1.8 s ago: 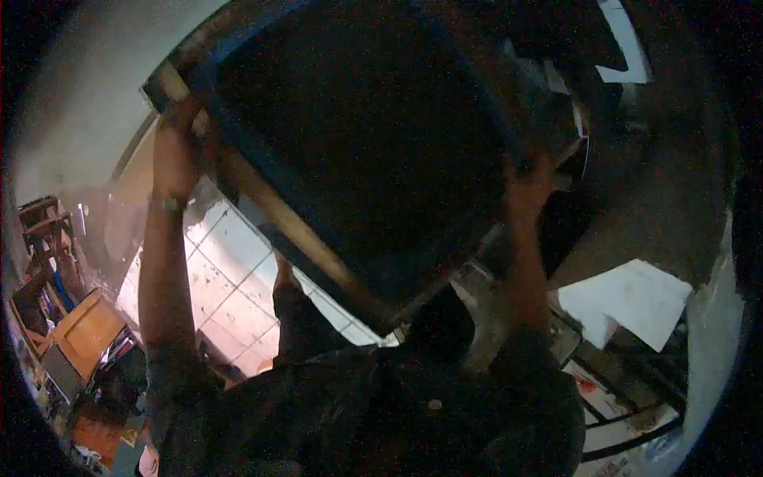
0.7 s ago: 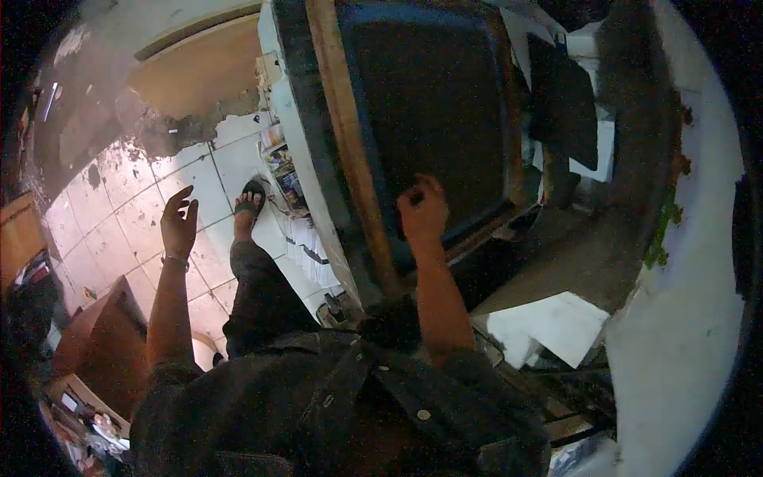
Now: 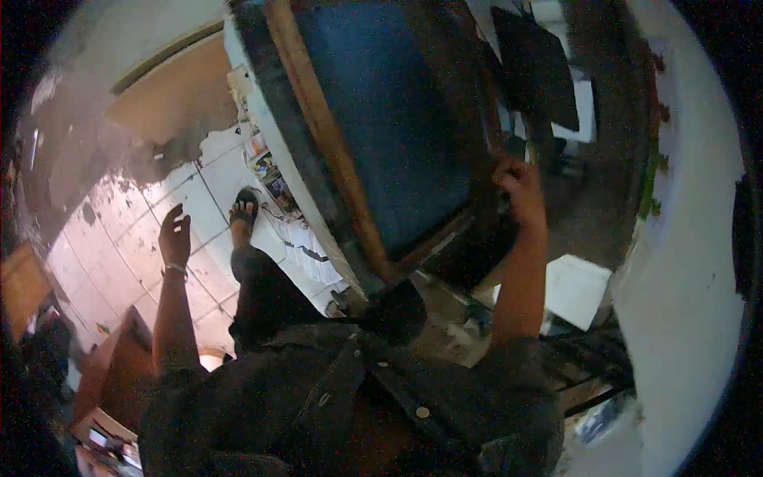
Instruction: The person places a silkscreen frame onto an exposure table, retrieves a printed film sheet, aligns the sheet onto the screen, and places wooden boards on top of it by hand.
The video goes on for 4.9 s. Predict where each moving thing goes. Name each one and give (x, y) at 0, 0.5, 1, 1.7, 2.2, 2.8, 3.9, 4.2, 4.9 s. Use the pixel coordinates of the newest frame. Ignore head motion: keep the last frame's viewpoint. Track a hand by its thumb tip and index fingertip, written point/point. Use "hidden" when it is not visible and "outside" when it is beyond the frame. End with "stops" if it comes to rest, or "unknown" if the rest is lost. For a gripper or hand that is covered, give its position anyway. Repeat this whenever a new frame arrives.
black cover sheet: (459, 89) (509, 150) (523, 160) (401, 118) (407, 112) (412, 96) stops
left hand: (185, 219)/(180, 206) (181, 209)/(175, 197) (186, 205)/(181, 192) (192, 207)/(187, 193) (194, 214)/(188, 201) (191, 220)/(184, 207) (199, 217)/(193, 203) (201, 219)/(195, 205) (172, 149)/(161, 130)
right hand: (499, 179)/(497, 174) (533, 162)/(530, 158) (551, 164)/(550, 165) (403, 196)/(409, 192) (387, 196)/(395, 188) (391, 166)/(433, 134) unknown

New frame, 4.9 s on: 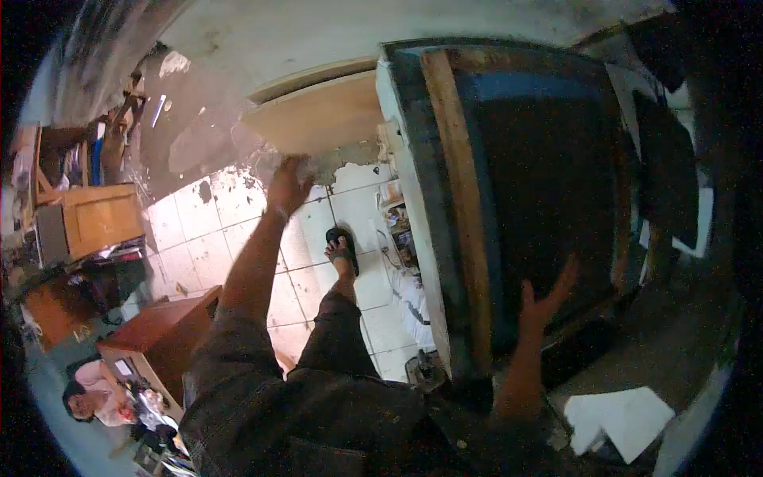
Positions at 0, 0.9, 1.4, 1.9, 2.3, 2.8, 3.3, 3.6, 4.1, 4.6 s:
yellow foam pad: hidden hidden (263, 121) (263, 121) (277, 115) (244, 139) (224, 151) (217, 170) (136, 253) (223, 240)
large brown plywood board: (320, 117) (327, 117) (327, 118) (325, 126) (331, 123) (329, 126) (326, 126) (328, 126) (335, 118) (335, 118)
left hand: (308, 177)/(300, 155) (279, 123)/(282, 113) (283, 129)/(282, 117) (261, 113)/(255, 105) (271, 125)/(268, 114) (224, 157)/(217, 152) (219, 155)/(216, 147) (217, 190)/(214, 180) (127, 275)/(118, 264) (144, 273)/(141, 260)
right hand: (520, 278)/(568, 255) (359, 300)/(376, 271) (337, 236)/(340, 214) (300, 131)/(296, 103) (294, 138)/(294, 104) (294, 138)/(292, 103) (291, 134)/(288, 98) (296, 134)/(291, 93) (290, 245)/(308, 231) (286, 229)/(295, 222)

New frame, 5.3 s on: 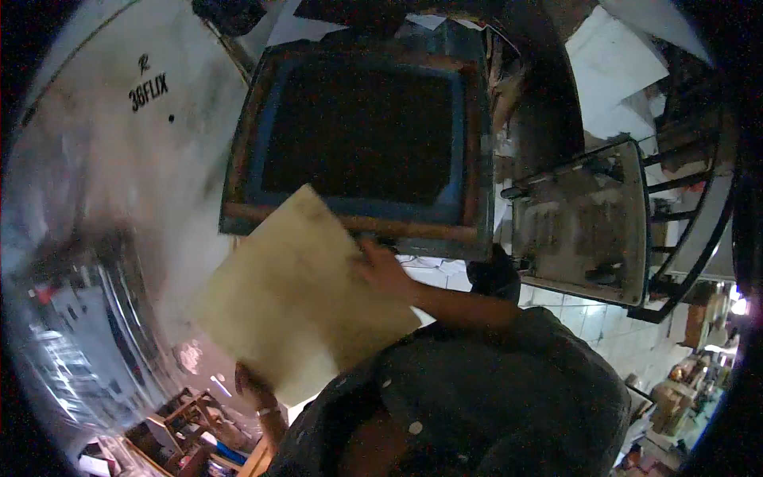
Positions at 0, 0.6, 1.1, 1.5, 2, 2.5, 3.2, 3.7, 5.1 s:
yellow foam pad: (304, 298) (318, 185) (361, 122) (359, 120) (354, 120) (360, 124) (357, 126) (359, 126) (350, 127)
left hand: (246, 366)/(246, 361) (229, 222)/(236, 223) (283, 123)/(275, 128) (285, 117)/(281, 133) (284, 115)/(272, 123) (289, 124)/(281, 121) (283, 126)/(278, 134) (291, 132)/(286, 125) (301, 116)/(295, 104)
right hand: (348, 263)/(355, 243) (404, 172)/(406, 166) (442, 124)/(446, 123) (430, 114)/(435, 119) (427, 116)/(432, 121) (434, 121)/(445, 128) (428, 114)/(435, 119) (430, 120)/(430, 124) (486, 159)/(493, 147)

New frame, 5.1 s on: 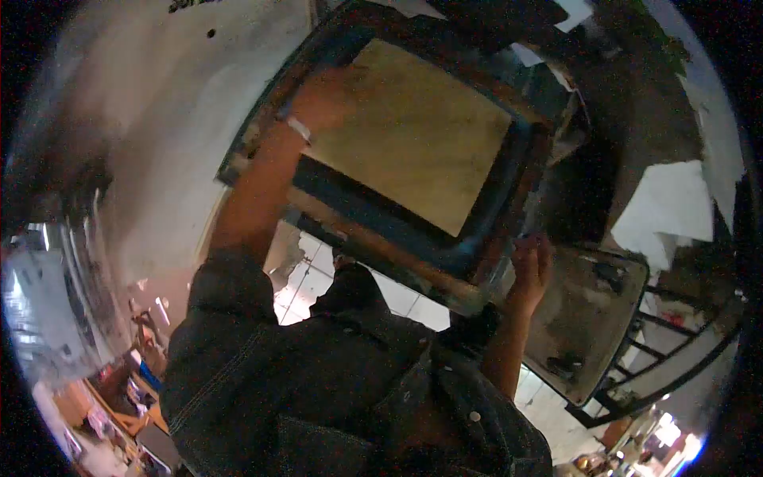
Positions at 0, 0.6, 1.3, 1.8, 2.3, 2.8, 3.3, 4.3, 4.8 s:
large brown plywood board: hidden (234, 249) (234, 249) (254, 231) (243, 243) (212, 335) (210, 375) (345, 311) (460, 288)
left hand: (364, 102)/(363, 82) (326, 305)/(326, 305) (238, 290)/(224, 278) (229, 268)/(217, 265) (219, 278)/(217, 279) (191, 373)/(186, 373) (186, 444)/(177, 440) (261, 336)/(245, 325) (315, 302)/(320, 288)
right hand: (533, 252)/(541, 237) (412, 319)/(418, 311) (338, 358)/(334, 322) (395, 367)/(408, 345) (396, 359)/(407, 338) (328, 347)/(330, 321) (265, 330)/(273, 276) (429, 428)/(459, 409) (582, 419)/(598, 390)

